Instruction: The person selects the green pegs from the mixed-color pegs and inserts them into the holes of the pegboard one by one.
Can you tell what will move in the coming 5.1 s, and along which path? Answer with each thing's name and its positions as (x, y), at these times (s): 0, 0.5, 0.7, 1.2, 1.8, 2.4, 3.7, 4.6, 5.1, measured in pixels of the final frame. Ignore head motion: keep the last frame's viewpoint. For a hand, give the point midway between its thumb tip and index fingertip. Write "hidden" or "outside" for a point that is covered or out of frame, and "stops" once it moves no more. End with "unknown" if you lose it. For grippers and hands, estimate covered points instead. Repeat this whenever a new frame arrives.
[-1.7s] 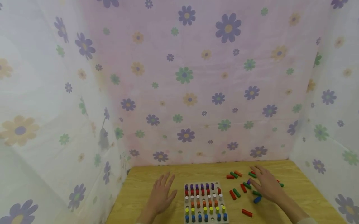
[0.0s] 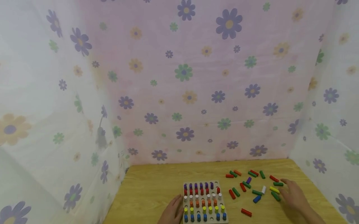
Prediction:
green peg: (278, 184) (278, 184) (278, 184) (276, 185) (274, 186) (278, 186) (254, 180) (235, 178) (225, 179)
right hand: (276, 183) (275, 184) (276, 185) (275, 186) (272, 188) (276, 189) (250, 181) (231, 179) (221, 179)

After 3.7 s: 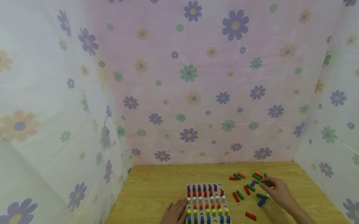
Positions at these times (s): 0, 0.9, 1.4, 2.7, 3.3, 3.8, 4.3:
green peg: (259, 182) (240, 181) (230, 181) (213, 182) (206, 182) (200, 181) (195, 182)
right hand: (255, 183) (235, 181) (225, 181) (209, 181) (202, 182) (195, 182) (190, 181)

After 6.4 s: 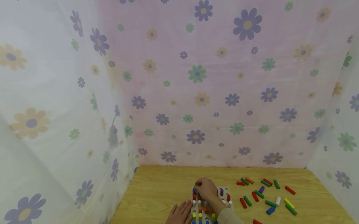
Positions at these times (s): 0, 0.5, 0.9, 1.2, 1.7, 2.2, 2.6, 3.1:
right hand: (191, 185) (190, 184) (190, 185) (190, 185) (190, 184) (196, 186) (207, 186) (221, 189)

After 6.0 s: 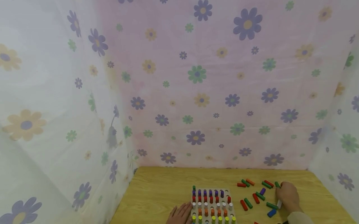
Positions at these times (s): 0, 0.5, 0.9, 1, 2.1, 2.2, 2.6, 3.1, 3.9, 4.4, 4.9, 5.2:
green peg: hidden (277, 186) (279, 186) (280, 186) (272, 184) (269, 184) (260, 184) (250, 185) (231, 186) (223, 186) (215, 186) (212, 186)

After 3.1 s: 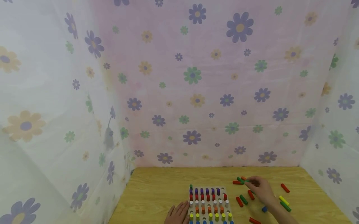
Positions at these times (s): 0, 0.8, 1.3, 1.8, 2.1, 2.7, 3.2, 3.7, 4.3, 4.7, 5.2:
green peg: (245, 182) (227, 183) (219, 184) (211, 183) (208, 184) (203, 183) (199, 184) stops
right hand: (242, 181) (223, 183) (215, 182) (207, 183) (205, 183) (198, 183) (194, 182) (193, 183) (193, 185) stops

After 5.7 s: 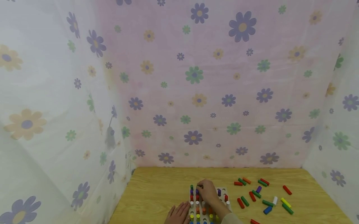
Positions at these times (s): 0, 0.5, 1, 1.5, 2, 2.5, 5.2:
right hand: (192, 186) (192, 186) (193, 183) (202, 185) (215, 189) (228, 192) (284, 213)

